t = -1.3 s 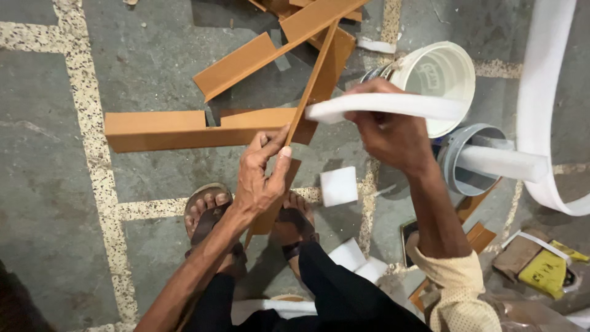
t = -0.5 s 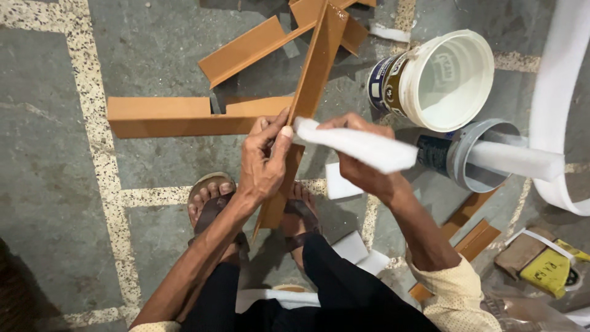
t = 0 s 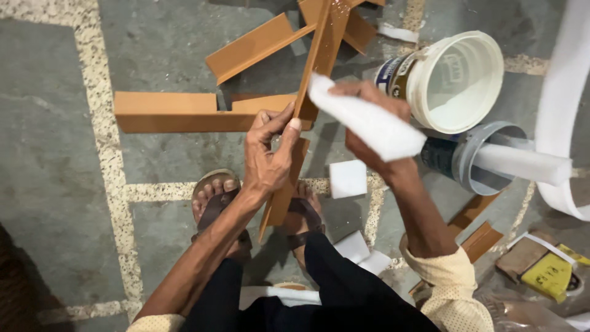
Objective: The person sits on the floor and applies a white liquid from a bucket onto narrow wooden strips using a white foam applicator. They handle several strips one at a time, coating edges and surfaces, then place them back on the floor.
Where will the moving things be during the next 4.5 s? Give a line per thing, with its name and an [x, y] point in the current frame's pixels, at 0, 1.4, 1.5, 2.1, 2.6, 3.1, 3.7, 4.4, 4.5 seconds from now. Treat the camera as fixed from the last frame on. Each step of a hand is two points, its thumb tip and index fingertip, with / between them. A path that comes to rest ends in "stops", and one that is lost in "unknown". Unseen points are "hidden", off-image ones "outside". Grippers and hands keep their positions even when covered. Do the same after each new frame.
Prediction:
white foam applicator strip: [367, 118] [376, 143] [432, 131] [458, 65] [533, 74] [498, 105] [319, 198] [350, 177] [351, 177]
notched brown angle strip: [301, 124] [292, 121] [288, 116] [268, 109] [279, 108] [287, 110] [289, 110] [294, 106] [294, 108]
left hand: [296, 126]/[294, 103] [276, 116]/[283, 99] [271, 116]/[277, 98] [250, 109]/[269, 113] [262, 103]/[279, 104] [270, 103]/[280, 90] [280, 104]/[281, 86] [284, 107]/[283, 86] [285, 108]/[284, 86]
right hand: [339, 102]/[337, 91] [352, 134]/[346, 128] [394, 120]/[400, 110] [430, 70]/[441, 53] [504, 80]/[503, 80] [472, 128]/[469, 113] [300, 180]/[309, 152] [310, 145]/[314, 133] [312, 147]/[313, 135]

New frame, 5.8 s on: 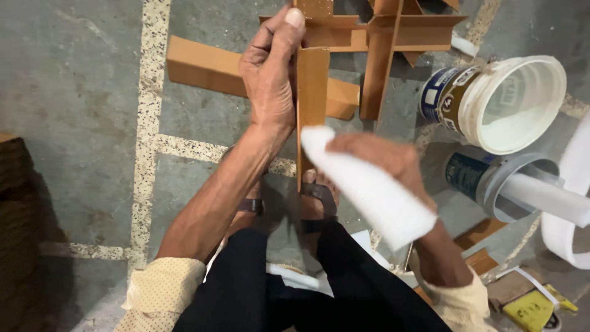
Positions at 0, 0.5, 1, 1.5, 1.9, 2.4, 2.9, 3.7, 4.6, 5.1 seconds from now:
white foam applicator strip: [369, 189] [454, 157] [420, 186] [354, 200] [413, 169] [424, 171] [429, 170] outside outside [561, 158]
notched brown angle strip: [309, 39] [305, 37] [305, 28] [300, 12] outside outside outside outside outside outside
left hand: [292, 25]/[298, 9] [284, 23]/[293, 17] [279, 16]/[297, 14] [275, 4]/outside outside outside outside outside outside outside
right hand: [329, 168]/[331, 153] [406, 121]/[410, 103] [405, 201]/[366, 159] [337, 180]/[327, 166] [392, 134]/[398, 108] [415, 160]/[425, 135] [421, 168]/[431, 148] outside outside [547, 144]/[561, 132]

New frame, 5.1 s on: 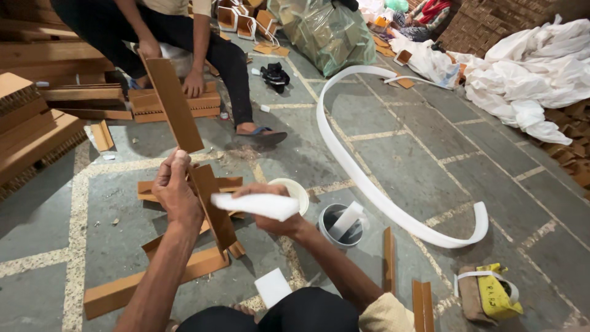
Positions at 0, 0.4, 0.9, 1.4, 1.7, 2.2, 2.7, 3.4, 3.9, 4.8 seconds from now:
white foam applicator strip: [256, 204] [264, 240] [283, 162] [278, 239] [253, 224] [279, 223] [257, 238] [272, 234] [318, 218] [327, 205]
notched brown angle strip: [189, 161] [182, 161] [191, 129] [157, 121] [165, 116] [124, 120] [89, 123] [78, 157] [48, 212] [50, 216]
notched brown angle strip: [232, 244] [232, 244] [232, 244] [232, 244] [232, 244] [232, 244] [232, 244] [232, 244] [232, 244] [196, 208]
left hand: [179, 157]/[182, 152] [170, 153]/[178, 153] [168, 124]/[184, 124] [122, 103]/[157, 102] [146, 109]/[174, 107] [87, 113]/[120, 101] [41, 109]/[83, 101] [49, 155]/[82, 154] [13, 214]/[40, 228] [241, 225]/[228, 234]
right hand: [248, 205]/[236, 200] [259, 243]/[247, 234] [262, 159]/[251, 151] [255, 243]/[245, 223] [238, 211]/[228, 197] [247, 212]/[238, 205] [227, 234]/[216, 230] [251, 241]/[246, 234] [292, 226]/[295, 215] [306, 206]/[311, 205]

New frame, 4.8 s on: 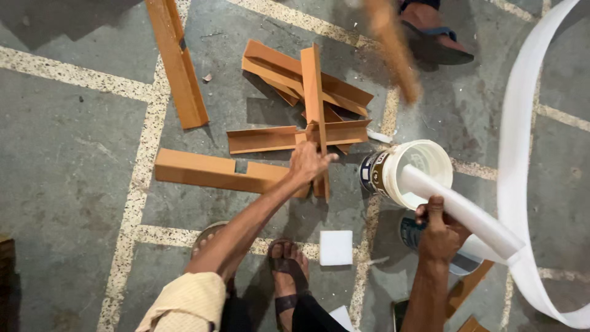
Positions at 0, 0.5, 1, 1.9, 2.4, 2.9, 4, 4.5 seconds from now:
white foam applicator strip: [463, 212] [463, 192] [515, 209] [413, 158] [395, 159] [461, 168] [508, 162] [428, 168]
notched brown angle strip: [315, 122] [357, 190] [351, 151] [333, 143] stops
notched brown angle strip: [236, 173] [236, 173] [236, 173] hidden hidden [220, 166] [285, 175] [340, 176]
left hand: [337, 156]/[317, 154] [324, 226]/[331, 209] [285, 171]/[284, 145] unknown
right hand: [436, 196]/[440, 196] [446, 182]/[454, 177] [503, 188]/[498, 179] [403, 162]/[410, 151] [384, 169]/[386, 168] [444, 172]/[441, 174] [488, 168]/[475, 168] [406, 147]/[420, 141]

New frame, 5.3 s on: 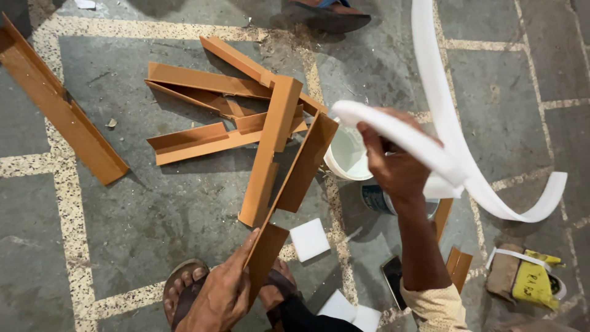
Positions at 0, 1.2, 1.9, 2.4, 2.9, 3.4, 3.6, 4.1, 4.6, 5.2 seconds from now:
white foam applicator strip: [401, 138] [335, 202] [385, 111] [420, 119] [353, 181] [355, 153] [324, 205] [394, 136] [348, 127] [396, 127]
notched brown angle strip: [277, 214] [275, 205] [271, 205] [268, 205] [270, 206] [273, 204] [273, 189] [247, 206] [212, 223] [233, 164]
left hand: [241, 274]/[252, 228] [249, 266]/[247, 221] [246, 270]/[244, 221] [244, 267]/[244, 221] [245, 266]/[244, 219] [248, 264]/[247, 220] [246, 259]/[247, 219] [222, 265]/[227, 243] [191, 278]/[222, 266] [212, 226]/[247, 229]
right hand: [362, 123]/[376, 111] [297, 191]/[299, 185] [347, 116]/[349, 108] [363, 118]/[372, 110] [323, 178]/[319, 171] [313, 150]/[310, 142] [304, 202]/[298, 195] [371, 139]/[378, 132] [340, 140]/[343, 132] [384, 137]/[385, 140]

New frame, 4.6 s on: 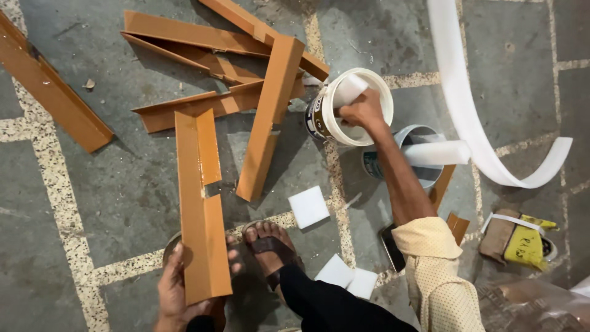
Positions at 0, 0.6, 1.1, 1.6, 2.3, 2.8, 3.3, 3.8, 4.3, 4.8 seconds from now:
white foam applicator strip: [349, 91] [402, 93] [399, 114] [291, 193] [263, 134] [233, 113] [238, 121] [253, 160] [269, 190] [312, 120]
notched brown angle strip: [201, 194] [221, 131] [286, 118] [236, 151] [221, 140] [225, 142] [223, 137] [225, 139] [222, 140] [215, 174]
left hand: [180, 250]/[213, 237] [199, 199]/[238, 201] [252, 184]/[273, 154] [216, 174]/[238, 153] [214, 174]/[237, 167] [221, 176]/[235, 162] [219, 173]/[236, 165] [220, 172]/[237, 166] [215, 174]/[212, 153] [191, 221]/[200, 187]
right hand: [340, 106]/[344, 97] [388, 104]/[389, 108] [360, 133]/[365, 126] [268, 194]/[254, 186] [249, 149]/[245, 136] [230, 134]/[231, 126] [236, 144]/[243, 140] [248, 187]/[252, 182] [263, 214]/[262, 209] [280, 131]/[285, 125]

